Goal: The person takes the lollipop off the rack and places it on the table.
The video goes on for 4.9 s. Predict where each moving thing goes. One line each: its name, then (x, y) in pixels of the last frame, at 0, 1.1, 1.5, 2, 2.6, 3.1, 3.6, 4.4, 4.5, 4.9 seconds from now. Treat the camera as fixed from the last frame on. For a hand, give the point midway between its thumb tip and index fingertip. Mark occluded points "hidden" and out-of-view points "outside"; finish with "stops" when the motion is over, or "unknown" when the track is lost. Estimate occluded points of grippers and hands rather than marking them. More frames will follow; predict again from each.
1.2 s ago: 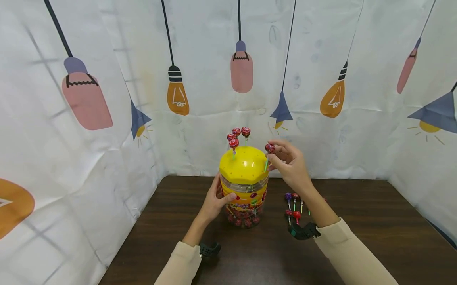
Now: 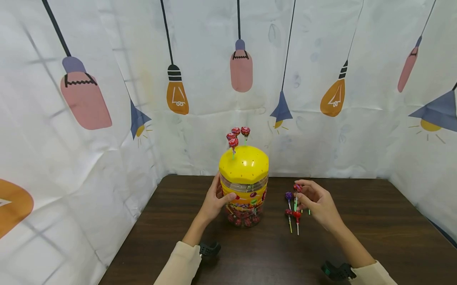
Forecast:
dark red lollipop with green stick: (298, 189) (309, 203) (309, 207) (308, 210) (307, 212) (307, 214) stops
right hand: (291, 190) (301, 204) (302, 209) (301, 213) (300, 215) (299, 216) (298, 217) (295, 187) (289, 180) (260, 148)

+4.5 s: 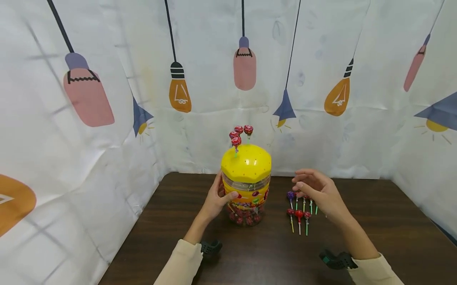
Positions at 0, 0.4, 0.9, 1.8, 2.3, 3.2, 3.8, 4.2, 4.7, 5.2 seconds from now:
red lollipop with pale green stick: (248, 131) (248, 131) (248, 131) (248, 128) (257, 122) (277, 140) (291, 162) (300, 176) (308, 193) (314, 199)
right hand: (292, 180) (263, 147) (245, 130) (241, 127) (251, 121) (270, 140) (286, 162) (295, 177) (304, 194) (310, 201)

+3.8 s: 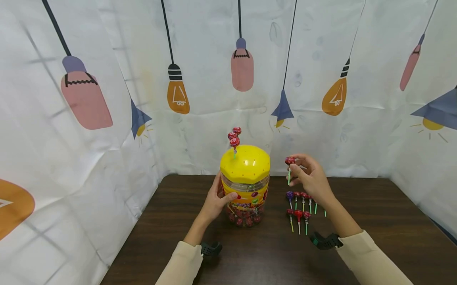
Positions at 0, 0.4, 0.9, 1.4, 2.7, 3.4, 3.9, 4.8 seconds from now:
red lollipop with pale green stick: (290, 162) (299, 176) (307, 193) (313, 199) (315, 210) (313, 214) stops
right hand: (285, 162) (294, 177) (303, 194) (309, 200) (310, 213) (308, 216) (309, 217) (290, 188)

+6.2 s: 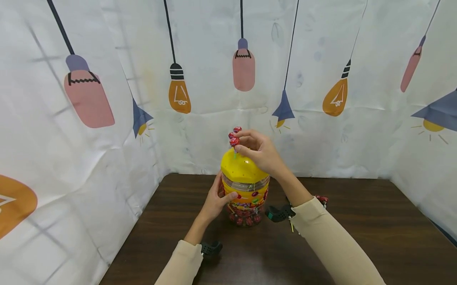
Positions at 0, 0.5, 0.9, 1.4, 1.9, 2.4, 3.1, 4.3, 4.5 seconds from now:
bright red lollipop with green stick: (234, 142) (234, 143) (236, 138) (244, 138) (258, 144) (272, 150) (290, 170) (319, 197) (322, 197)
right hand: (228, 143) (228, 143) (231, 138) (238, 138) (252, 144) (266, 151) (286, 171) (316, 199) (318, 200)

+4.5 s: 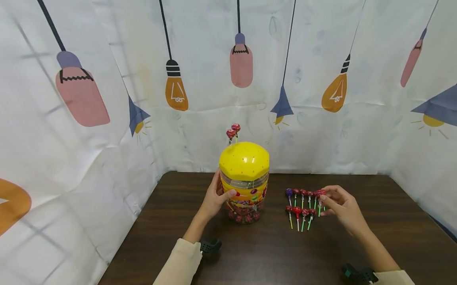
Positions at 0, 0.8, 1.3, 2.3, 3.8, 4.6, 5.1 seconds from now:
bright red lollipop with green stick: (321, 194) (322, 202) (322, 208) (320, 214) stops
right hand: (317, 196) (319, 204) (317, 209) (315, 214) (288, 181) (233, 129) (226, 128)

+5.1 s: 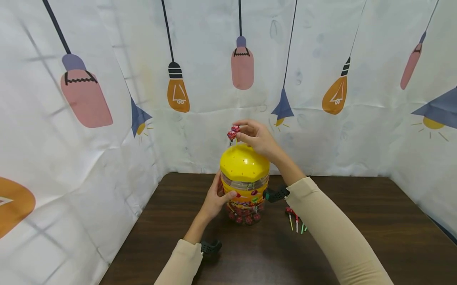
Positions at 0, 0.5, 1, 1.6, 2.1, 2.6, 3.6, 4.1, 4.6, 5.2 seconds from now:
red lollipop with yellow stick: (236, 129) (240, 122) (253, 126) (272, 140) (287, 154) (300, 166) (325, 179) (328, 186) (330, 199) (328, 208)
right hand: (227, 129) (232, 122) (244, 126) (264, 140) (281, 154) (294, 166) (320, 180) (322, 187) (326, 202) (324, 210)

